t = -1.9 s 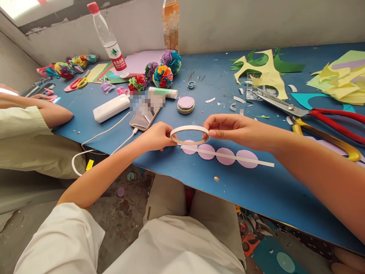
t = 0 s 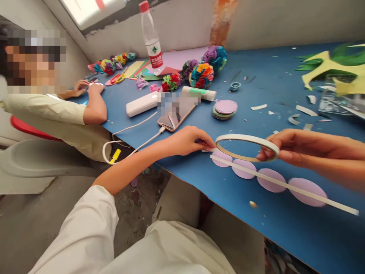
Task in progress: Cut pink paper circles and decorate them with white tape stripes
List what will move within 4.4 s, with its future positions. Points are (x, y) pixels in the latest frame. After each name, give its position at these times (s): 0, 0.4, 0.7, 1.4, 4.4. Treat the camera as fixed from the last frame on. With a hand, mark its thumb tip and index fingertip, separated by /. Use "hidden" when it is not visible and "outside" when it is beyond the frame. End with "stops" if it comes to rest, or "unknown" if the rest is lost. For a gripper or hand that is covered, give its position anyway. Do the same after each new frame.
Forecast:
white tape roll: (246, 148) (248, 152) (248, 155) (253, 154) (296, 178)
left hand: (210, 150)/(215, 151) (208, 149)/(212, 152) (210, 150)/(211, 154) (214, 151)/(215, 155) (207, 152)/(222, 162)
right hand: (272, 148)/(266, 153) (282, 154)/(270, 159) (284, 157)/(272, 161) (289, 156)/(275, 159) (317, 183)/(320, 182)

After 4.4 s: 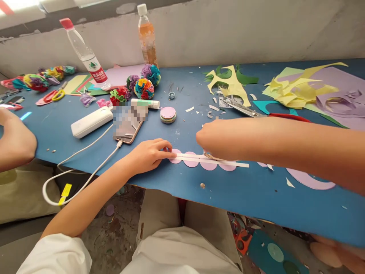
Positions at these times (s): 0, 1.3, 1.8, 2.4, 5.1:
white tape roll: (212, 155) hidden hidden (262, 159) (255, 157)
large red and yellow scissors: (257, 115) (257, 115) (257, 115) (257, 115) (329, 257)
left hand: (162, 152)/(175, 157) (162, 152)/(174, 157) (169, 154)/(180, 155) (241, 191)/(233, 163) (234, 155)/(236, 157)
right hand: (223, 154)/(220, 153) (240, 160)/(221, 156) (245, 158)/(230, 156) (254, 157)/(261, 146) outside/(333, 262)

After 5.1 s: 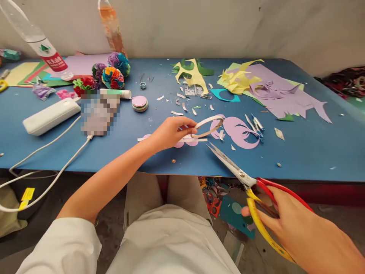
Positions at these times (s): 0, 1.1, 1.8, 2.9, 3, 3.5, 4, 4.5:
white tape roll: (208, 126) (206, 126) (159, 111) stops
large red and yellow scissors: (253, 186) (235, 168) (250, 158) (245, 115) (252, 115) stops
left hand: (196, 129)/(198, 131) (188, 120)/(195, 121) (202, 142)/(198, 133) (143, 143)/(143, 135) (153, 142)/(154, 135) (197, 142)/(193, 137) (197, 140)/(196, 144) (198, 136)/(199, 141)
right hand: (248, 200)/(257, 191) (235, 181)/(251, 179) (248, 165)/(256, 170) (240, 121)/(240, 118) (220, 134)/(218, 128) (209, 133)/(205, 132) (216, 128)/(211, 127) (219, 124)/(214, 124)

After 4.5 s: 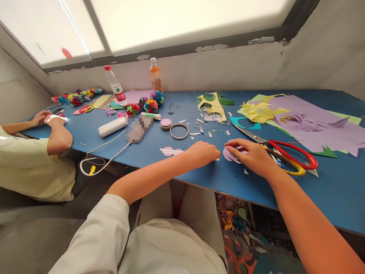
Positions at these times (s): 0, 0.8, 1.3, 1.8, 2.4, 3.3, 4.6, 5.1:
taped strip of pink paper circles: (182, 154) (181, 151) (182, 151) (173, 129) (158, 126) (178, 154) stops
stack of paper circles: (166, 124) (166, 124) (166, 124) (166, 124) (166, 124) (166, 124) (126, 112) (139, 120)
left hand: (208, 154)/(209, 159) (208, 153)/(208, 155) (203, 150)/(203, 154) (177, 145)/(175, 135) (148, 139)/(153, 141) (163, 154)/(161, 141) (131, 115)/(124, 106) unknown
right hand: (226, 146)/(225, 147) (214, 154)/(215, 154) (209, 147)/(206, 150) (171, 115)/(169, 117) (164, 105)/(165, 97) (266, 163)/(273, 160) unknown

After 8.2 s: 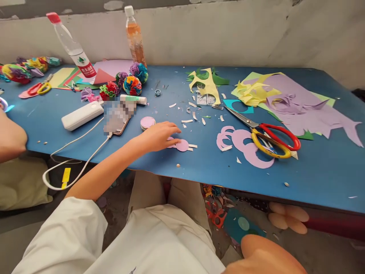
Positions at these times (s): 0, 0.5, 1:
taped strip of pink paper circles: (174, 144) (179, 143) (172, 136)
left hand: (179, 139)/(179, 133) (186, 150)/(189, 140) (195, 134)/(193, 134)

